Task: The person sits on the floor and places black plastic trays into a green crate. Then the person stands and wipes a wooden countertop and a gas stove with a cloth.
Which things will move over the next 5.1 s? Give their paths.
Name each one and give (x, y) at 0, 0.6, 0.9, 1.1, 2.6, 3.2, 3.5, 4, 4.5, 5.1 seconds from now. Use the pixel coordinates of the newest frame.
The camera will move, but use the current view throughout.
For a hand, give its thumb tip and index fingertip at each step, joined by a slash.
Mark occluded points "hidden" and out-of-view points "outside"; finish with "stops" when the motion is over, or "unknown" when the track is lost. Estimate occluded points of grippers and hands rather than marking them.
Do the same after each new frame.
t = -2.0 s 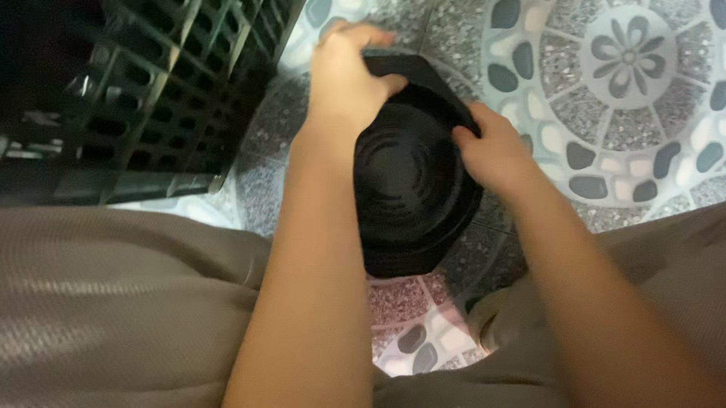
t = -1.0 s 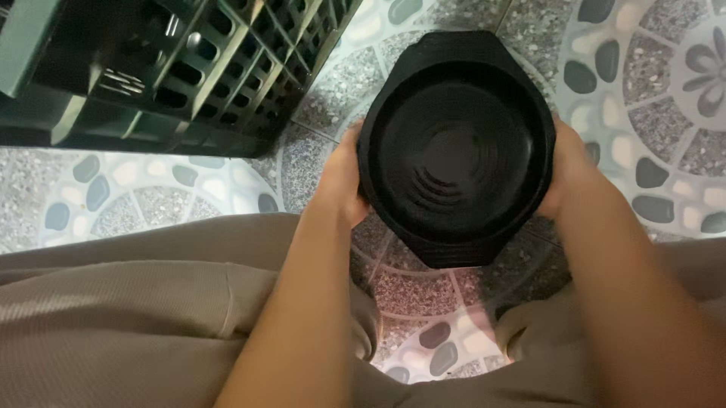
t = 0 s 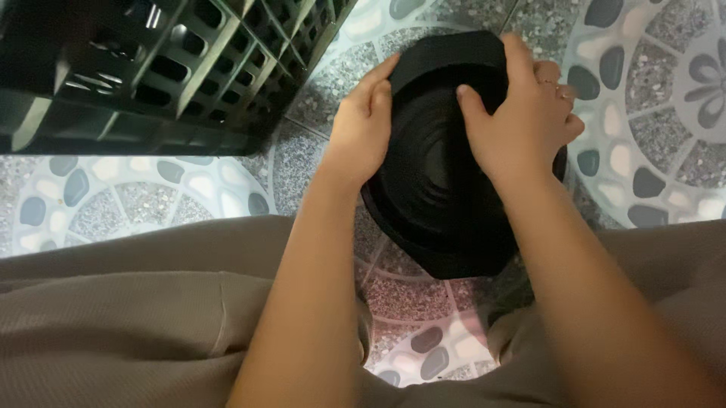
stack of black plastic trays: (454, 156) (479, 155) (425, 143) (425, 143) (425, 143) hidden hidden hidden (464, 180) (419, 118)
black plastic tray: hidden hidden hidden hidden outside (484, 178) (458, 185) (459, 179) hidden hidden
left hand: (390, 73)/(403, 41) (409, 83)/(403, 52) outside unknown
right hand: (465, 95)/(509, 38) (414, 106)/(454, 37) (432, 31)/outside outside outside (565, 173)/(570, 171) (521, 192)/(558, 162) (513, 140)/(554, 98) (479, 78)/(495, 40) outside

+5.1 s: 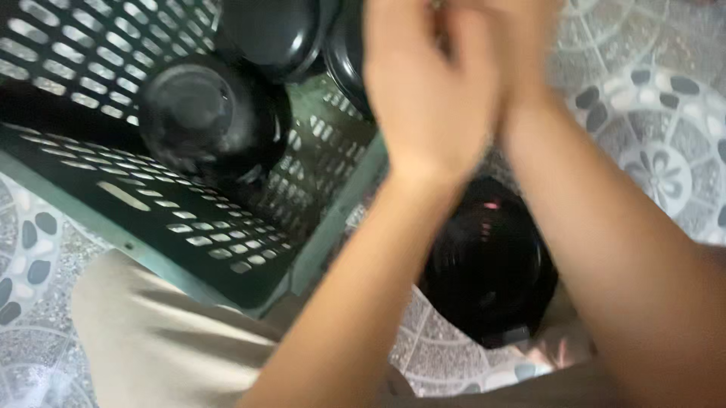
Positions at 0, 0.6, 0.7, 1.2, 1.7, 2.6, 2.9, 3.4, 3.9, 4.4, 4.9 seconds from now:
stack of black plastic trays: (488, 263) (488, 263) (488, 263) (488, 263) (488, 263) (481, 265) (480, 266) (455, 256) stops
black plastic tray: (346, 59) (377, 35) (373, 35) outside outside (483, 267) hidden hidden hidden hidden hidden
black plastic tray: (272, 32) (272, 32) (272, 32) (272, 32) (272, 32) (272, 32) (272, 32) (272, 32) (280, 18) (285, 3) (442, 43)
left hand: (456, 47)/(441, 29) (368, 78)/(384, 87) (366, 84)/(382, 88) (369, 14)/(370, 18) (610, 111)/(635, 59) (434, 283)/(410, 239) (435, 280)/(415, 232) (409, 115)/(403, 100) (281, 45)/(313, 75) (281, 30)/(293, 8) outside
right hand: (442, 35)/(440, 31) (360, 51)/(371, 11) (356, 49)/(367, 6) outside outside (533, 237)/(544, 218) (521, 201)/(539, 174) (415, 41)/(423, 28) (370, 58)/(385, 65) (367, 44)/(383, 57) outside

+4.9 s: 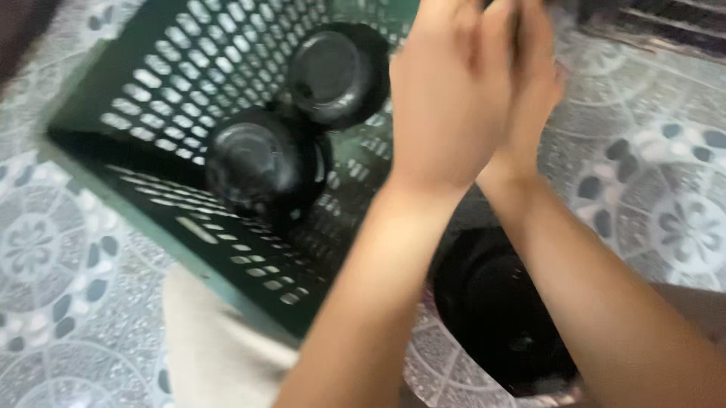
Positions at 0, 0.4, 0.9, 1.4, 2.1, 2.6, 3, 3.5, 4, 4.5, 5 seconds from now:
stack of black plastic trays: (499, 312) (499, 312) (509, 313) (516, 314) (522, 305) (523, 298) (525, 299) (524, 294) (532, 290) (542, 291) (578, 320)
black plastic tray: (489, 98) (704, 153) (541, 302) hidden hidden hidden hidden hidden hidden hidden hidden
left hand: (511, 3)/(498, 12) (678, 190)/(603, 142) (470, 289)/(456, 262) (469, 288)/(429, 285) (462, 291)/(433, 290) (467, 283)/(438, 290) (462, 275)/(436, 287) (431, 265)/(432, 289) (443, 266)/(443, 282) (447, 272)/(445, 278) (476, 287)/(458, 276)
right hand: (456, 57)/outside outside (578, 312)/(600, 308) (561, 285)/(580, 279) (587, 252)/(575, 272) (575, 234)/(567, 245) (578, 234)/(569, 246) (588, 246)/(565, 257) (596, 240)/(572, 247) (607, 247)/(582, 256) (638, 281)/(609, 280)

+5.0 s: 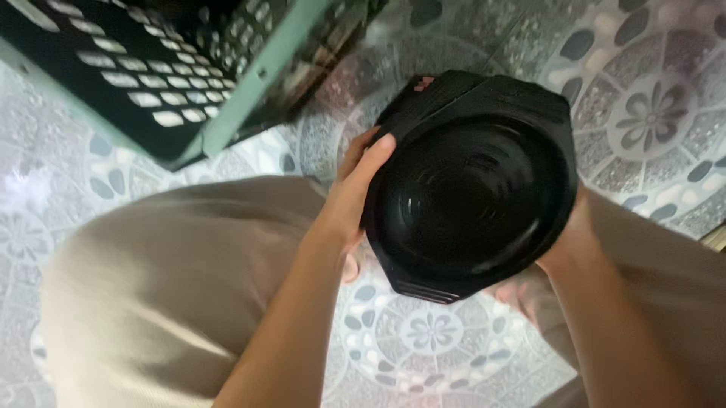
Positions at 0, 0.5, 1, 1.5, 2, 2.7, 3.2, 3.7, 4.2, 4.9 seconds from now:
stack of black plastic trays: (470, 190) (469, 200) outside hidden hidden hidden hidden hidden hidden hidden
left hand: (382, 145)/(382, 132) (386, 169)/(378, 132) unknown
right hand: (556, 163)/(530, 158) (580, 169)/(543, 158) unknown

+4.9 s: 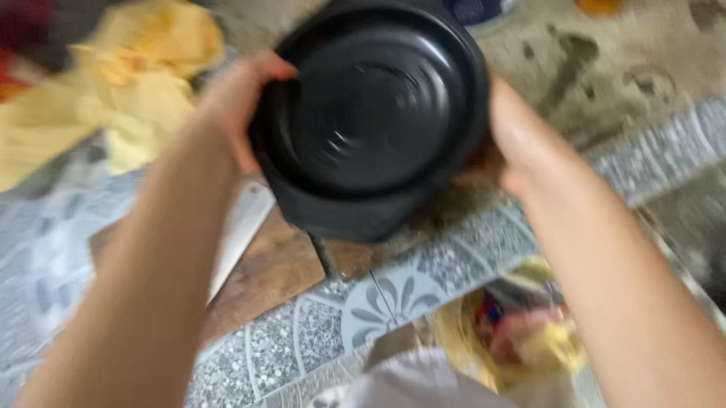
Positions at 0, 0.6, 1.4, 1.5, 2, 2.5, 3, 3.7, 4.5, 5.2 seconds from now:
stack of black plastic trays: (372, 116) (386, 125) (372, 145) (372, 145) (372, 145) hidden hidden hidden hidden hidden
left hand: (287, 64)/(300, 83) (337, 72)/(337, 93) (320, 77)/(301, 60) (350, 108)/(337, 92) outside outside outside unknown
right hand: (462, 54)/(417, 101) (500, 63)/(468, 146) (517, 194)/(511, 180) (562, 241)/(541, 212) outside outside outside unknown

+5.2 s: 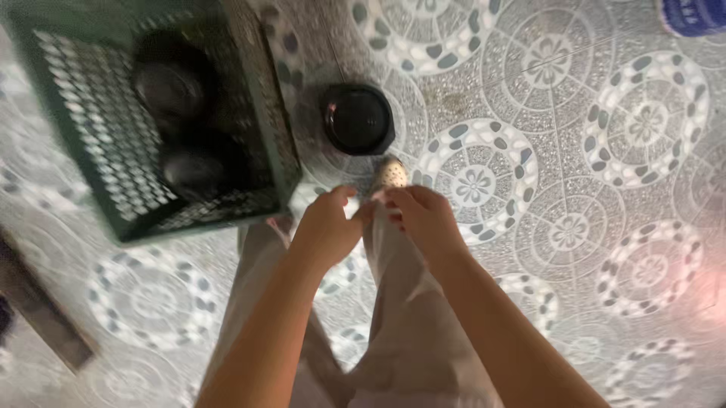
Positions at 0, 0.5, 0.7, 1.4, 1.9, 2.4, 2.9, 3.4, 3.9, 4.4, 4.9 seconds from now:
black plastic tray: (357, 119) (357, 119) (350, 125) (361, 138) (357, 171) (243, 180) (246, 136) (233, 159) (219, 164) (218, 156) (250, 154)
left hand: (367, 211)/(349, 193) (350, 139)/(329, 138) (343, 142)/(331, 145) (337, 143)/(331, 137) (291, 184)/(280, 168) (175, 207)/(185, 203) (215, 195)/(223, 196) (232, 175)/(232, 183) (223, 178)/(185, 175) (222, 169)/(184, 174) (257, 176)/(257, 176)
right hand: (398, 195)/(390, 199) (370, 126)/(394, 111) (363, 125)/(393, 107) (374, 129)/(385, 122) (385, 187)/(388, 182) (244, 185)/(262, 174) (240, 133)/(257, 114) (228, 187)/(246, 158) (217, 223)/(230, 180) (222, 166)/(241, 151) (229, 159)/(271, 157)

